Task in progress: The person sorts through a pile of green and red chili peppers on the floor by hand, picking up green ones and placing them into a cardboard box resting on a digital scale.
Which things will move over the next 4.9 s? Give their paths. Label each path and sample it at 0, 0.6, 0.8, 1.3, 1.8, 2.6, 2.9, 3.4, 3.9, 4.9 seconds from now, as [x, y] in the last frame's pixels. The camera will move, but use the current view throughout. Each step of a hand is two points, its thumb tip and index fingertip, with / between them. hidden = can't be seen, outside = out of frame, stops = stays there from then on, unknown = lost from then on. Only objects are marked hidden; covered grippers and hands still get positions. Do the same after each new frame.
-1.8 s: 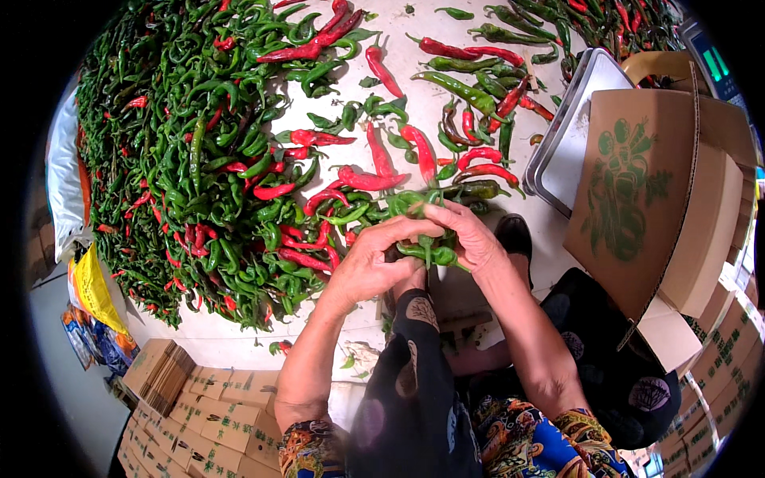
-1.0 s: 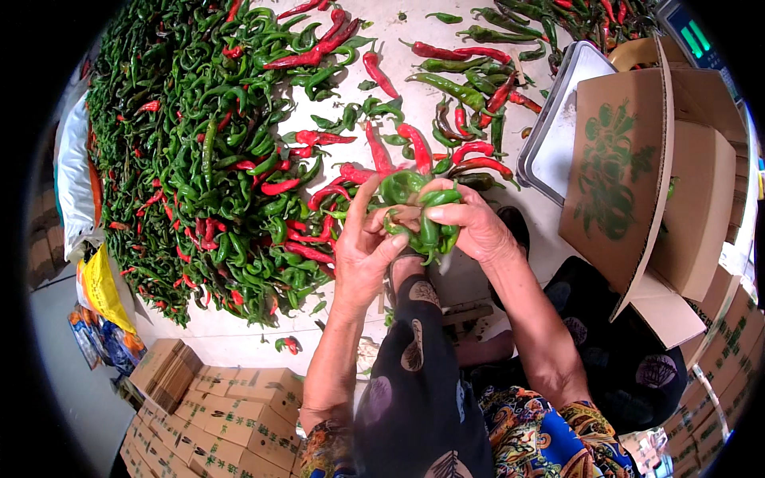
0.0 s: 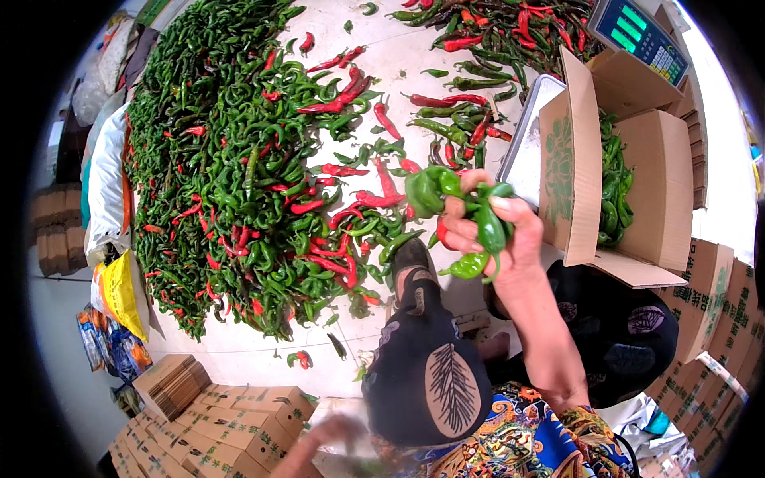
bunch of green peppers: hidden hidden hidden hidden hidden hidden [437, 184] [427, 232] [453, 234] [424, 256]
left hand: [352, 433]/[360, 425] [360, 327]/[362, 319] [352, 250]/[351, 232] [374, 204]/[378, 190] [309, 244]/[292, 227] [359, 244]/[350, 228] [358, 247]/[349, 236] [397, 236]/[392, 227] [375, 242]/[369, 229] [356, 250]/[350, 239]
right hand: [517, 204]/[476, 177] [635, 223]/[649, 192] [493, 283]/[495, 253] [443, 239]/[449, 232] [422, 242]/[417, 230] [426, 227]/[417, 206] [444, 204]/[441, 182] [425, 224]/[425, 221] [444, 224]/[442, 222] [419, 248]/[413, 247]

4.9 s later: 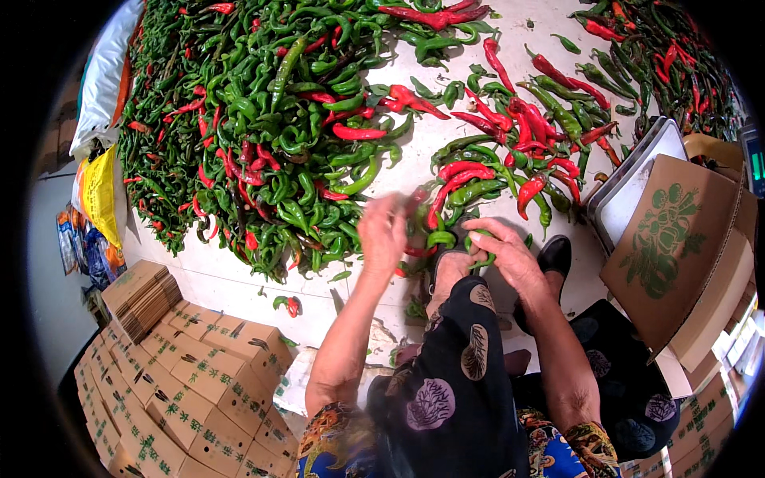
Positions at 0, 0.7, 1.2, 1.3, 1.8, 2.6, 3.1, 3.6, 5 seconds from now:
bunch of green peppers: [476, 246] [475, 237] [487, 247] [500, 248] [506, 250] [497, 251] [488, 249] [504, 250] hidden
left hand: [392, 209]/[387, 193] [433, 237]/[427, 222] [455, 252]/[454, 238] [440, 239]/[441, 225] [453, 237]/[460, 232] [417, 225]/[407, 220] [427, 236]/[423, 219] [472, 233]/[477, 210] [460, 217]/[428, 180]
right hand: [475, 237]/[465, 229] [485, 223]/[478, 217] [482, 260]/[475, 247] [493, 253]/[486, 240] [504, 243]/[494, 237] [490, 246]/[483, 234] [480, 250]/[468, 233] [500, 270]/[500, 232] [479, 223]/[480, 202]

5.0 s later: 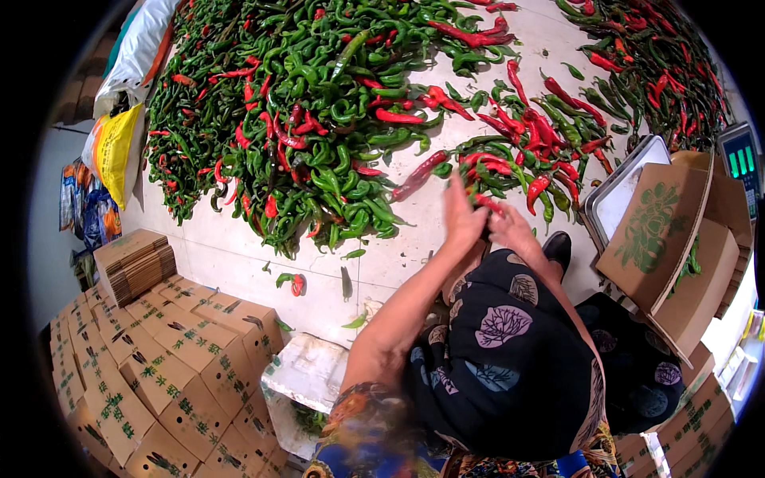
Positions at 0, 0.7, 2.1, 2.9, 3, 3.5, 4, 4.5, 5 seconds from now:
bunch of green peppers: hidden hidden [387, 261] [460, 231] [459, 234] [458, 229] [444, 211] [478, 199] [478, 199]
pointed green pepper: hidden hidden hidden [382, 195] [402, 190] [449, 191] [447, 188] [502, 169] [505, 172]
short green pepper: hidden hidden hidden [403, 243] [403, 243] [410, 235] [413, 223] [448, 193] [448, 190]
left hand: [470, 209]/[445, 174] [365, 230]/[339, 215] [387, 273]/[386, 251] [391, 212]/[384, 207] [408, 219]/[399, 211] [408, 242]/[401, 231] [350, 198]/[329, 172] [359, 227]/[353, 216] [410, 229]/[404, 206]
right hand: [486, 217]/[487, 202] [486, 235]/[483, 231] [437, 258]/[442, 229] [440, 199]/[447, 197] [428, 202]/[441, 202] [427, 209]/[436, 205] [410, 214]/[416, 206] [459, 178]/[461, 174] [463, 177]/[465, 171]

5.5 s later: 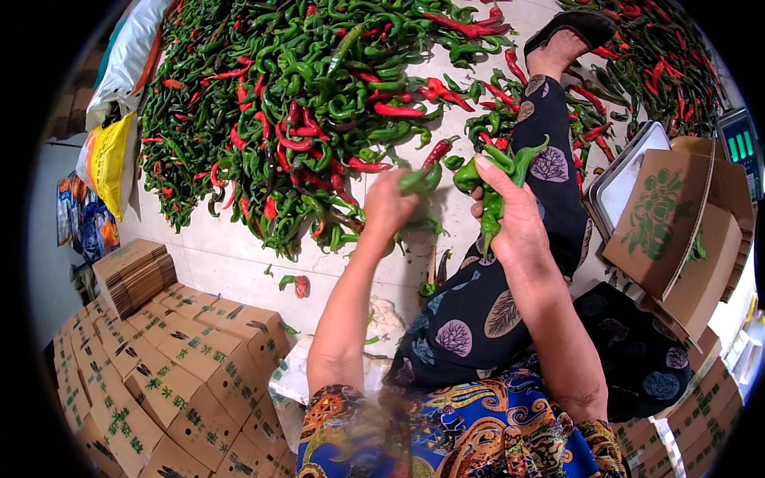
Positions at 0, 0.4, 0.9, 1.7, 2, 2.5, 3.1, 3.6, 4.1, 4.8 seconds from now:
bunch of green peppers: [495, 185] [494, 183] [486, 179] [718, 241] hidden hidden hidden hidden hidden hidden
bunch of green peppers: hidden hidden hidden hidden hidden hidden [488, 194] [500, 193] [498, 192] [452, 205]
thick green pepper: [428, 179] [415, 177] [394, 175] hidden hidden hidden hidden hidden hidden hidden
left hand: [413, 195]/[405, 177] [428, 187]/[427, 182] [402, 192]/[405, 178] [721, 222]/[714, 185] [415, 155]/[415, 141] [386, 211]/[378, 199] [407, 196]/[398, 192] [407, 227]/[412, 210] [394, 223]/[392, 218] [446, 239]/[444, 219]
right hand: [485, 164]/[483, 159] [484, 164]/[485, 160] [468, 167]/[468, 161] [738, 269]/[732, 256] [705, 282]/[695, 254] [474, 202]/[471, 191] [468, 188]/[476, 183] [480, 179]/[483, 174] [479, 176]/[484, 173] [443, 218]/[440, 207]

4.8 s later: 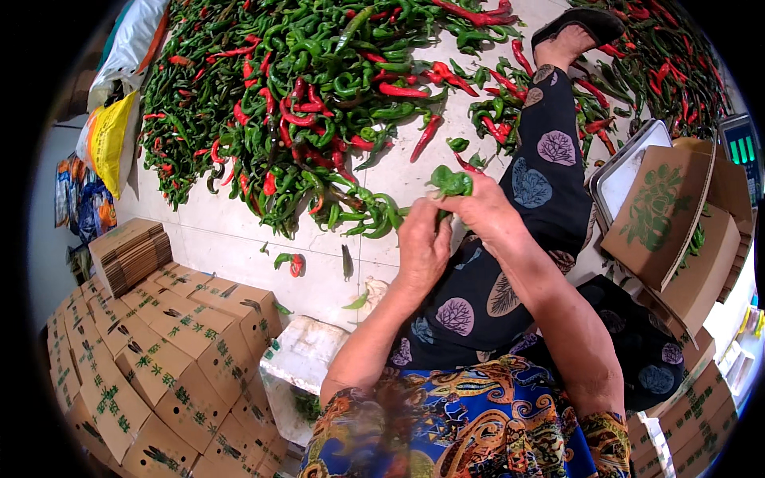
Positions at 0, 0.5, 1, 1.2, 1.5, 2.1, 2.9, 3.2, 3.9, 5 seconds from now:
bunch of green peppers: [451, 184] [468, 167] [472, 168] [487, 165] [481, 167] [480, 167] [475, 184] [455, 190] [726, 236] hidden
small handful of green peppers: hidden [376, 208] [385, 209] [377, 216] [386, 204] [413, 202] [351, 297] [316, 359] hidden hidden
left hand: [443, 219]/[443, 198] [383, 222]/[366, 213] [395, 223]/[372, 206] [396, 217]/[368, 211] [399, 212]/[375, 206] [417, 212]/[409, 194] [352, 312]/[358, 287] [324, 369]/[324, 351] [718, 250]/[714, 183] [355, 222]/[344, 211]
right hand: [441, 197]/[439, 186] [458, 170]/[462, 153] [465, 166]/[468, 156] [475, 162]/[478, 152] [471, 163]/[473, 153] [471, 161]/[475, 151] [469, 184]/[468, 167] [446, 194]/[444, 173] [732, 274]/[740, 253] [464, 185]/[460, 174]

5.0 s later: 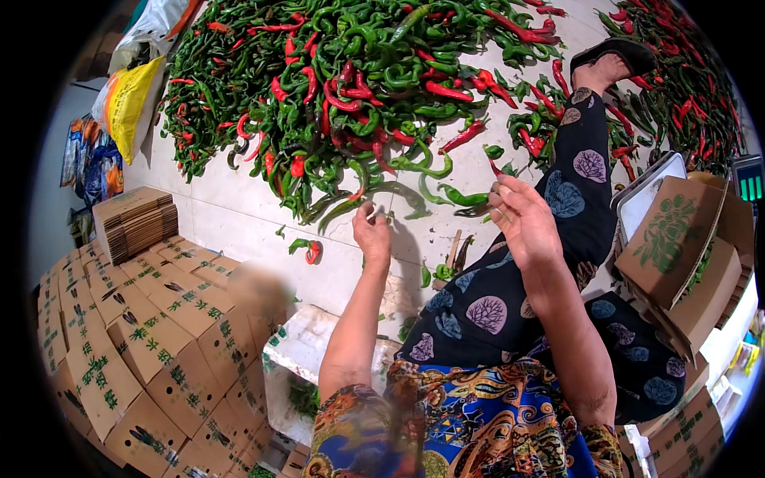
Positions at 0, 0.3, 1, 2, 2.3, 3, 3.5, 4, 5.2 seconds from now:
long green pepper: [466, 197] [466, 197] [466, 197] [466, 197] [466, 197] [529, 170] [535, 168] [533, 168] [562, 168]
slender green pepper: hidden hidden hidden hidden hidden hidden hidden [400, 184] [530, 181]
left hand: [380, 215]/[369, 202] [365, 194]/[352, 185] [353, 232]/[362, 223] [338, 375]/[345, 370] [440, 220]/[451, 200] [406, 174]/[401, 154] [380, 182]/[377, 162] [404, 197]/[397, 191] [426, 194]/[428, 180]
right hand: [505, 190]/[500, 180] [530, 182]/[521, 172] [522, 173]/[509, 166] [532, 167]/[525, 157] [528, 169]/[523, 160] [516, 172]/[515, 176] [515, 169]/[507, 172] [514, 168]/[507, 170] [552, 150]/[535, 159]

